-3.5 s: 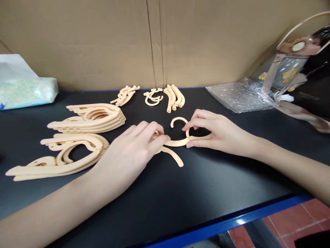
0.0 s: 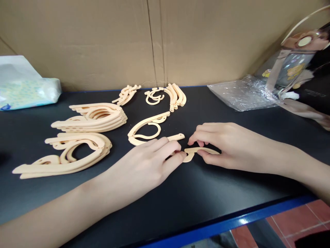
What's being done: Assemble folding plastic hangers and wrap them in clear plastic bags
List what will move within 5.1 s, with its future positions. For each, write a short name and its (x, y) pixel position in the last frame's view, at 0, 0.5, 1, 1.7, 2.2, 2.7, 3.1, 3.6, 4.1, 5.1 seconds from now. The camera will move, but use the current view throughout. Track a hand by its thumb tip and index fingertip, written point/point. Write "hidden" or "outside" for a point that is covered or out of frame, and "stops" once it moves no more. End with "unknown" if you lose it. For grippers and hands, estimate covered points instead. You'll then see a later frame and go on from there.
peach folding plastic hanger: (143, 132) (143, 132) (143, 132) (143, 125) (139, 132) (137, 131) (137, 132) (137, 131) (136, 131) (133, 135)
peach notched hanger end piece: (193, 152) (196, 154) (193, 155) (193, 139) (193, 142) (194, 147) (190, 147) (190, 146) (189, 142) (188, 145)
left hand: (171, 157)/(183, 155) (175, 159)/(181, 157) (182, 164)/(186, 162) (172, 150)/(180, 146) (170, 152)/(176, 154) (177, 154)/(178, 146) (177, 151)/(178, 145) (177, 151)/(180, 143) (177, 150)/(180, 141) (175, 149)/(180, 146)
right hand: (199, 150)/(193, 150) (198, 154)/(194, 158) (193, 158)/(198, 166) (190, 147)/(198, 151) (189, 147)/(184, 145) (188, 154)/(187, 153) (187, 153)/(194, 158) (188, 151)/(193, 156) (190, 148)/(194, 154) (190, 152)/(187, 150)

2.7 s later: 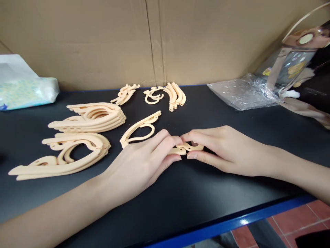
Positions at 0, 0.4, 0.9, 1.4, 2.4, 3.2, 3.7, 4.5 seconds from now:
peach folding plastic hanger: (136, 132) (135, 132) (135, 131) (134, 131) (131, 135) (134, 138) stops
peach notched hanger end piece: (193, 147) (190, 147) (189, 146) (188, 142) (188, 145) (189, 149) (189, 153) (188, 156)
left hand: (176, 154)/(177, 146) (176, 151)/(178, 146) (176, 151)/(179, 143) (176, 150)/(179, 141) (174, 149)/(179, 146) (175, 151)/(180, 139) (176, 154)/(180, 142) (175, 155)/(182, 146)
right hand: (188, 155)/(187, 154) (186, 153)/(193, 158) (187, 151)/(193, 156) (189, 148)/(193, 154) (189, 153)/(186, 150) (188, 157)/(186, 142) (186, 162)/(186, 142) (186, 164)/(187, 148)

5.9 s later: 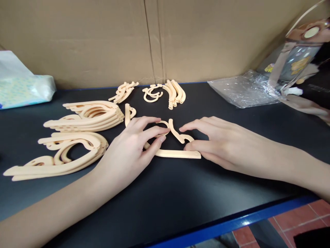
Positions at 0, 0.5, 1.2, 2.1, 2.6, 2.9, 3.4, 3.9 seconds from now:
peach folding plastic hanger: (160, 150) (163, 155) (173, 145) (187, 149) (191, 162) (195, 164) (193, 162) (192, 165)
peach notched hanger end piece: (180, 136) (179, 142) hidden (183, 127) (181, 143) (178, 145) hidden hidden
left hand: (165, 137)/(170, 132) (164, 138)/(161, 128) (156, 142)/(169, 130) (170, 155)/(188, 135) (187, 185)/(186, 137) (189, 186)/(183, 139) (185, 190)/(186, 136) (185, 186)/(181, 138)
right hand: (199, 145)/(191, 152) (191, 163)/(197, 158) (208, 136)/(192, 144) (194, 141)/(188, 141) (192, 144)/(189, 134) (190, 157)/(184, 136) (189, 152)/(179, 132) (186, 149)/(176, 139)

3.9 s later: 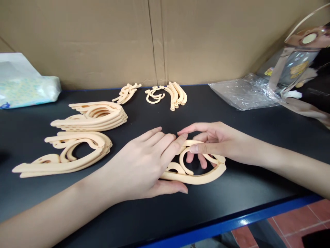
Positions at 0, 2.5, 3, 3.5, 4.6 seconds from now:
peach folding plastic hanger: (193, 165) (93, 109) (94, 110) hidden (86, 110)
left hand: (186, 185)/(183, 139) (91, 121)/(94, 103) (99, 124)/(98, 104) (130, 140)/(139, 113) (171, 169)/(182, 155)
right hand: (187, 149)/(177, 139) (188, 146)/(180, 144) (189, 149)/(180, 146) (189, 149)/(180, 146) (131, 89)/(123, 92)

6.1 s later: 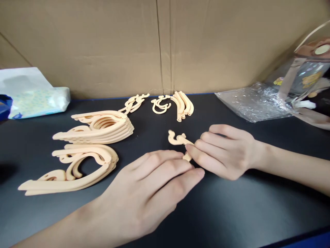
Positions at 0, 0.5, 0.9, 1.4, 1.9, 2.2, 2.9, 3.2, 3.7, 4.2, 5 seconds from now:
peach notched hanger end piece: (181, 140) (170, 144) (176, 156) (183, 172) (183, 176) stops
peach notched hanger end piece: (187, 157) (183, 175) (181, 175) (179, 178) (179, 181) stops
peach plastic hanger hook: hidden hidden hidden hidden hidden hidden (162, 103) (160, 100) (181, 157) (180, 152) (180, 152)
left hand: (173, 182)/(193, 180) (173, 169)/(187, 156) (175, 168)/(186, 156) (175, 171)/(186, 161) (176, 174)/(187, 164) (175, 174)/(186, 164) (175, 173)/(187, 164) (175, 174)/(187, 164) (175, 171)/(189, 150) (175, 173)/(187, 162) (176, 173)/(187, 164)
right hand: (190, 150)/(191, 151) (185, 175)/(183, 166) (185, 188)/(184, 168) (170, 110)/(167, 101) (163, 109)/(166, 107) (165, 106)/(165, 107) (162, 109)/(164, 110) (162, 108)/(164, 110) (193, 157)/(192, 158) (194, 96)/(194, 88) (192, 100)/(191, 106)

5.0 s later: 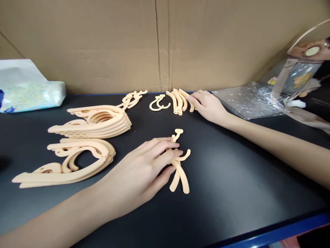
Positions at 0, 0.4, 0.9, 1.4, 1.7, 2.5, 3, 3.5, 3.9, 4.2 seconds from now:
peach notched hanger end piece: (183, 174) (183, 174) (187, 179) (193, 197) (193, 200) (188, 193) stops
peach notched hanger end piece: (176, 178) (176, 178) (180, 187) (184, 203) (187, 210) (186, 216) stops
peach plastic hanger hook: (176, 146) (176, 146) (180, 152) (186, 162) (183, 164) (183, 166) (182, 168) (176, 159) (181, 164) (181, 162)
peach curved hanger arm: (188, 99) (194, 98) (217, 110) (201, 146) (196, 151) (196, 138) (191, 146) (181, 142) (181, 141) (177, 141)
peach curved hanger arm: hidden (196, 104) (217, 121) (198, 148) (193, 154) (197, 155) (195, 157) (179, 149) stops
left hand: (172, 166)/(183, 158) (171, 166)/(183, 158) (174, 170)/(186, 164) (178, 186)/(193, 178) (182, 192)/(194, 182) (177, 168)/(182, 155) (179, 171)/(180, 148) (175, 166)/(173, 153) (168, 162)/(174, 151) (171, 165)/(162, 168)
right hand: (189, 97)/(189, 103) (195, 101)/(193, 102) (217, 115)/(216, 115) (207, 156)/(207, 160) (194, 163)/(192, 162) (193, 143)/(187, 136) (191, 165)/(182, 146) (195, 193)/(177, 167) (190, 180)/(183, 180) (193, 173)/(185, 176)

